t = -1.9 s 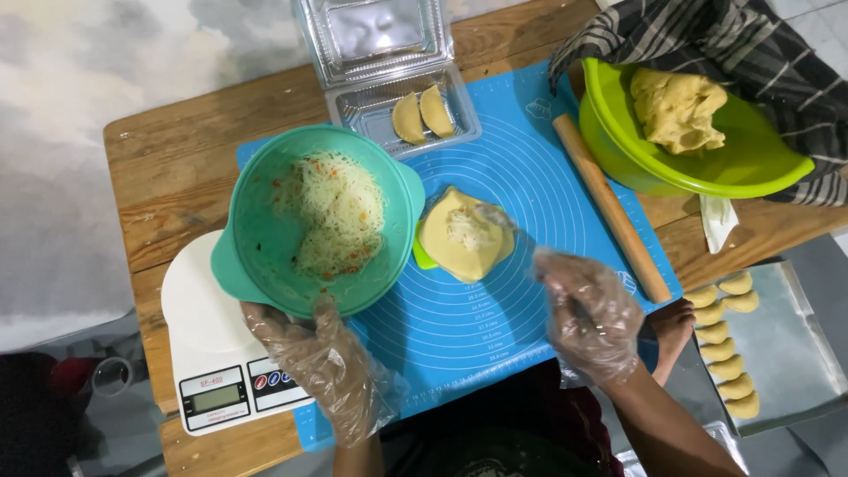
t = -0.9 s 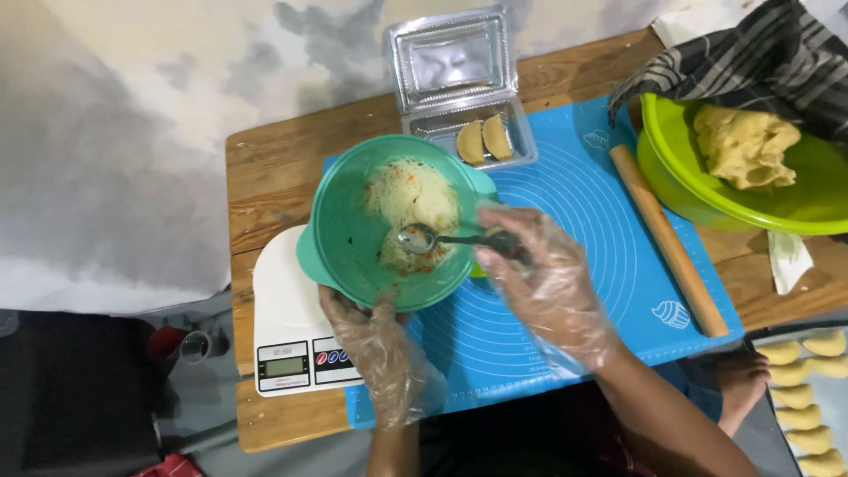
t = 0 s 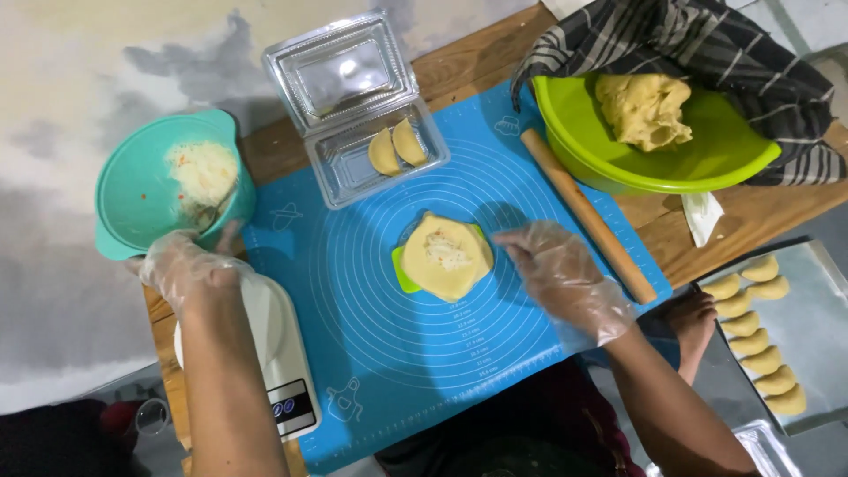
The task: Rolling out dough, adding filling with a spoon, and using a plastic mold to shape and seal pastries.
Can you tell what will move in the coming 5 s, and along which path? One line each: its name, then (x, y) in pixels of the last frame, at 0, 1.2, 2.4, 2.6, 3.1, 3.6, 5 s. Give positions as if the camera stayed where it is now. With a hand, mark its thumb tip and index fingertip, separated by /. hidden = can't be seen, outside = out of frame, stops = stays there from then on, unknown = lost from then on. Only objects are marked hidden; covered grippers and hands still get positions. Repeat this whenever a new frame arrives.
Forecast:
lime green plastic pastry mold: (407, 270) (407, 270) (407, 271) (403, 270) (412, 281) (419, 283) (441, 254)
left hand: (243, 226)/(198, 245) (404, 279)/(365, 252) (409, 272)/(396, 256) (410, 273)/(397, 256) (422, 288)/(405, 267) (431, 294)/(411, 272) (438, 282)/(432, 257)
right hand: (508, 245)/(494, 239) (508, 223)/(492, 209) (493, 238)/(482, 226) (486, 250)/(485, 218) (481, 250)/(483, 217) (486, 254)/(488, 216) (470, 266)/(467, 227)

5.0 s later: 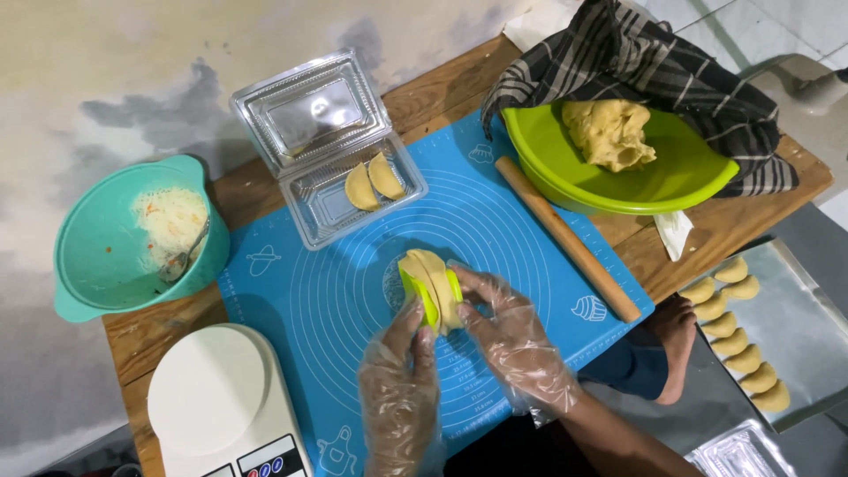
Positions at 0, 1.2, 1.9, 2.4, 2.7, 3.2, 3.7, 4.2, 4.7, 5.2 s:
lime green plastic pastry mold: (427, 294) (442, 297) (448, 299) (456, 287) (456, 264) (438, 260) (437, 258) (430, 261) (393, 248) (371, 249)
filled dough wrapper (pastry): (433, 282) (437, 269) (445, 274) (451, 260) (452, 239) (435, 273) (431, 262) hidden hidden hidden
scrap of excess dough: hidden hidden hidden hidden hidden hidden (433, 223) (444, 225) (417, 273) (392, 299)
left hand: (427, 326)/(419, 299) (470, 301)/(437, 292) (465, 303)/(441, 300) (482, 297)/(454, 286) (485, 276)/(447, 256) (454, 268)/(433, 256) (453, 270)/(421, 253) (448, 278)/(421, 251) (405, 260)/(398, 250) (379, 245)/(379, 249)
right hand: (457, 307)/(451, 265) (456, 228)/(440, 274) (460, 230)/(447, 270) (475, 213)/(462, 258) (470, 197)/(446, 228) (423, 260)/(427, 225) (425, 222)/(420, 221) (433, 204)/(424, 212) (431, 250)/(418, 239) (412, 308)/(406, 308)

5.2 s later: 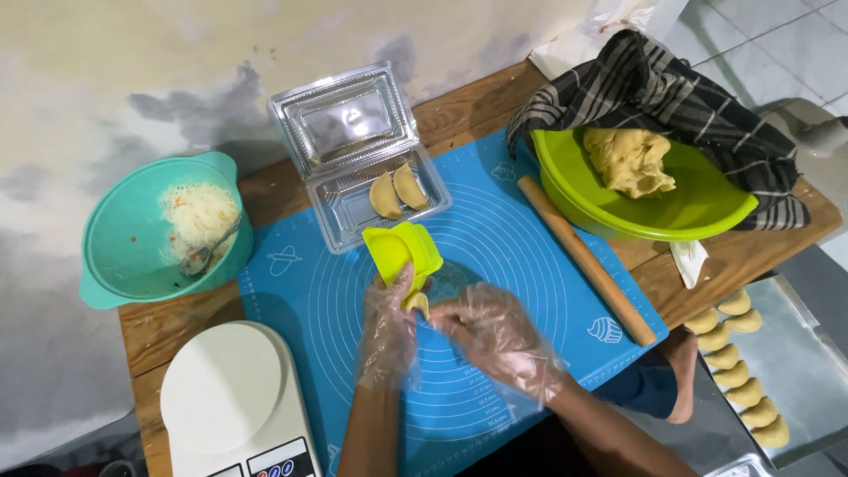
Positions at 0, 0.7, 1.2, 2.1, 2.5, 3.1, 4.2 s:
lime green plastic pastry mold: (401, 254) (406, 256) (444, 278) (418, 262) (412, 261) (440, 266) (450, 270)
scrap of excess dough: (419, 305) (512, 248) (534, 252) (516, 249) (530, 244) (583, 183) (583, 183)
left hand: (413, 251)/(407, 255) (432, 268)/(413, 256) (477, 292)/(444, 277) (446, 276)/(416, 259) (439, 272)/(408, 259) (469, 284)/(438, 262) (468, 294)/(428, 261)
right hand: (438, 316)/(433, 315) (535, 267)/(531, 253) (450, 210)/(430, 256) (503, 247)/(514, 230) (530, 259)/(526, 244) (497, 224)/(484, 210) (486, 223)/(448, 248)

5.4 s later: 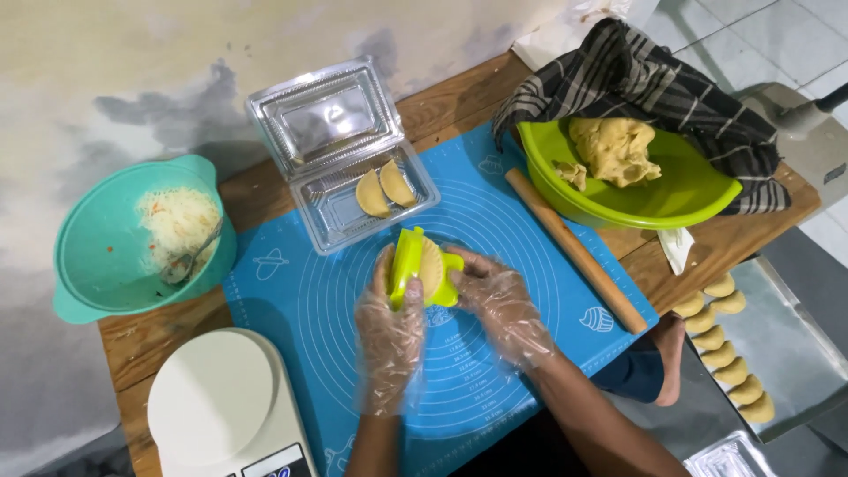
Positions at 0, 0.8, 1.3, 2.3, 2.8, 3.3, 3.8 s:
lime green plastic pastry mold: (421, 272) (409, 265) (426, 270) (368, 269) (432, 318) (424, 319) (424, 319)
filled dough wrapper (pastry): (431, 269) hidden hidden (444, 268) (382, 189) (316, 214) (315, 212)
left hand: (413, 272)/(394, 249) (418, 288)/(397, 253) (453, 291)/(445, 258) (349, 287)/(335, 250) (401, 272)/(411, 291) stops
right hand: (445, 275)/(441, 249) (421, 265)/(426, 232) (427, 268)/(422, 252) (456, 251)/(439, 240) (379, 176)/(375, 161) (308, 197)/(308, 192) (314, 192)/(310, 180)

